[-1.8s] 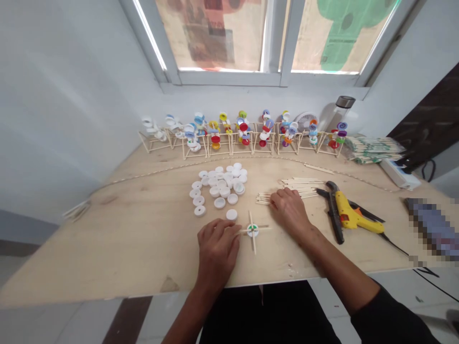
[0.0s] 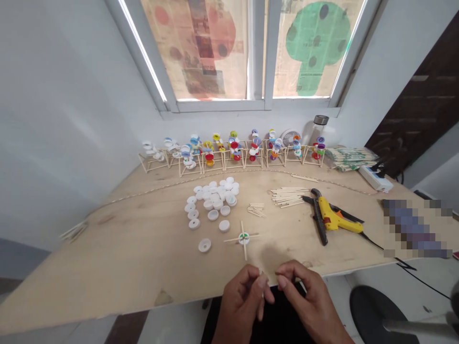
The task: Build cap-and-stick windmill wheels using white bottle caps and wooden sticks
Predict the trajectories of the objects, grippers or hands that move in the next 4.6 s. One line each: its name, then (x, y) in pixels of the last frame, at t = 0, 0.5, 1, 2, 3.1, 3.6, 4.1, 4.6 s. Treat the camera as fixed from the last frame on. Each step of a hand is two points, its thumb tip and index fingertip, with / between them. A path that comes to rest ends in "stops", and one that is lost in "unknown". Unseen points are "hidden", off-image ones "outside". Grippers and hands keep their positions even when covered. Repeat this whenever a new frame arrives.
short wooden stick: (263, 278) (273, 306) (268, 309) (267, 315) outside (245, 323) outside outside
left hand: (268, 278)/(268, 290) (280, 320)/(286, 322) (276, 328)/(282, 310) (277, 336)/(284, 321) outside (245, 337)/(261, 327) outside outside
right hand: (276, 281)/(273, 287) (278, 302)/(275, 314) (274, 306)/(268, 315) (277, 311)/(275, 327) (326, 325)/(324, 336) (340, 335)/outside outside outside

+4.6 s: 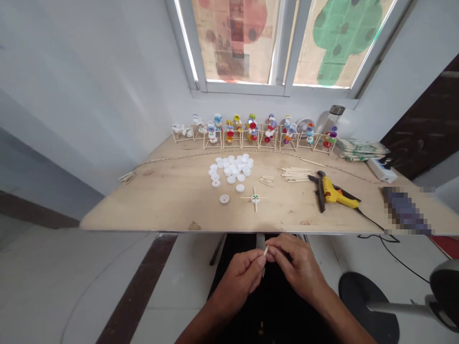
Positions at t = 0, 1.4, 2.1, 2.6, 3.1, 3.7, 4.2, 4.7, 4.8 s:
yellow hot glue gun: (332, 193) (332, 193) (332, 193) (332, 193) (332, 193) (332, 193) (328, 192) (328, 191) (319, 192)
short wooden stick: (265, 251) (267, 228) (256, 215) (260, 216) (264, 222) (241, 203) (239, 196) hidden hidden
left hand: (269, 255)/(264, 280) (270, 229)/(270, 250) (258, 214)/(264, 220) (262, 217)/(267, 231) (264, 221)/(268, 235) (243, 206)/(244, 212) (239, 201)/(242, 202) (242, 200)/(246, 200) (242, 200)/(246, 200)
right hand: (272, 248)/(264, 249) (274, 224)/(269, 231) (272, 229)/(272, 236) (265, 214)/(261, 217) (274, 214)/(271, 219) (303, 215)/(297, 208) (338, 200)/(333, 188) (327, 199)/(326, 189) (316, 201)/(316, 190)

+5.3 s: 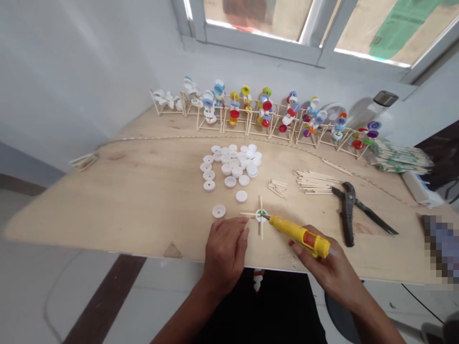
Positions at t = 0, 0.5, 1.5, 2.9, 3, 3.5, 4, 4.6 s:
yellow hot glue gun: (303, 236) (292, 233) (289, 232) (291, 229) (291, 229) (293, 229) (294, 229) (307, 235)
short wooden stick: hidden hidden (266, 251) (263, 241) (263, 241) (263, 239) (263, 240) (249, 222)
left hand: (244, 233)/(252, 228) (247, 243)/(258, 242) (257, 253)/(265, 254) (255, 245)/(263, 244) (255, 244)/(263, 244) (256, 243)/(263, 243) (256, 244)/(263, 244) (245, 231)/(252, 224)
right hand: (295, 246)/(296, 252) (287, 242)/(294, 250) (284, 239)/(294, 248) (285, 236)/(297, 246) (285, 236)/(298, 246) (286, 236)/(300, 246) (288, 237)/(302, 246) (295, 247)/(302, 254)

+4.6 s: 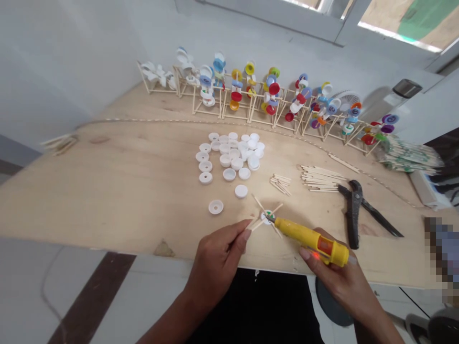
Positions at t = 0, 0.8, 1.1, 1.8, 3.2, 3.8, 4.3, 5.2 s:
yellow hot glue gun: (316, 242) (312, 247) (308, 254) (304, 262) (330, 234) (328, 235) stops
short wooden stick: (251, 224) (260, 218) (260, 218) (261, 220) (261, 214) stops
left hand: (247, 234)/(254, 225) (255, 226)/(267, 221) (258, 226)/(264, 231) (258, 229)/(263, 236) (253, 216)/(259, 211) stops
right hand: (301, 253)/(309, 260) (299, 254)/(305, 262) (297, 260)/(301, 264) (297, 265)/(301, 269) (316, 239)/(312, 242) (313, 239)/(309, 238) (314, 237)/(308, 235) (312, 238)/(307, 234)

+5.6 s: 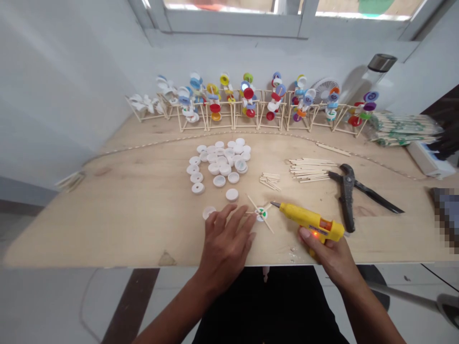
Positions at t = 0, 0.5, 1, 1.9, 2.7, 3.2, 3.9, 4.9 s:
left hand: (248, 231)/(256, 216) (259, 235)/(261, 216) (240, 222)/(249, 211) (255, 219)/(258, 219) (255, 213)/(257, 218) (256, 212)/(258, 216) (245, 238)/(258, 233) (263, 241)/(267, 222)
right hand: (300, 228)/(297, 225) (300, 229)/(297, 225) (300, 229)/(298, 225) (302, 230)/(299, 227) (301, 229)/(300, 228) (302, 229)/(300, 228) (307, 229)/(304, 234) (308, 229)/(307, 237)

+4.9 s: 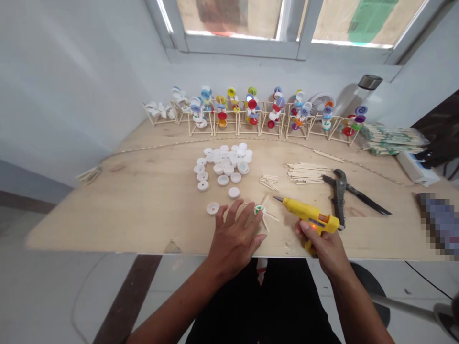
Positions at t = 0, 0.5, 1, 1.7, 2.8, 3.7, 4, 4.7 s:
yellow hot glue gun: (313, 217) (312, 217) (312, 216) (319, 219) (316, 224) (316, 225) (317, 226) (291, 248)
white bottle cap with hole: (213, 208) (213, 208) (213, 208) (210, 208) (204, 192) stops
short wooden stick: hidden hidden hidden hidden hidden (265, 177) (241, 209) (244, 222)
left hand: (260, 233)/(264, 216) (266, 233)/(263, 211) (267, 225)/(263, 206) (210, 215)/(210, 202) (270, 182)/(273, 186) (260, 180)/(260, 184) (246, 211)/(245, 213) (246, 228)/(250, 221)
right hand: (300, 222)/(299, 230) (300, 222)/(299, 231) (299, 222)/(298, 228) (305, 222)/(302, 234) (306, 230)/(302, 240) (307, 231)/(301, 235) (305, 231)/(301, 236) (279, 255)/(286, 262)

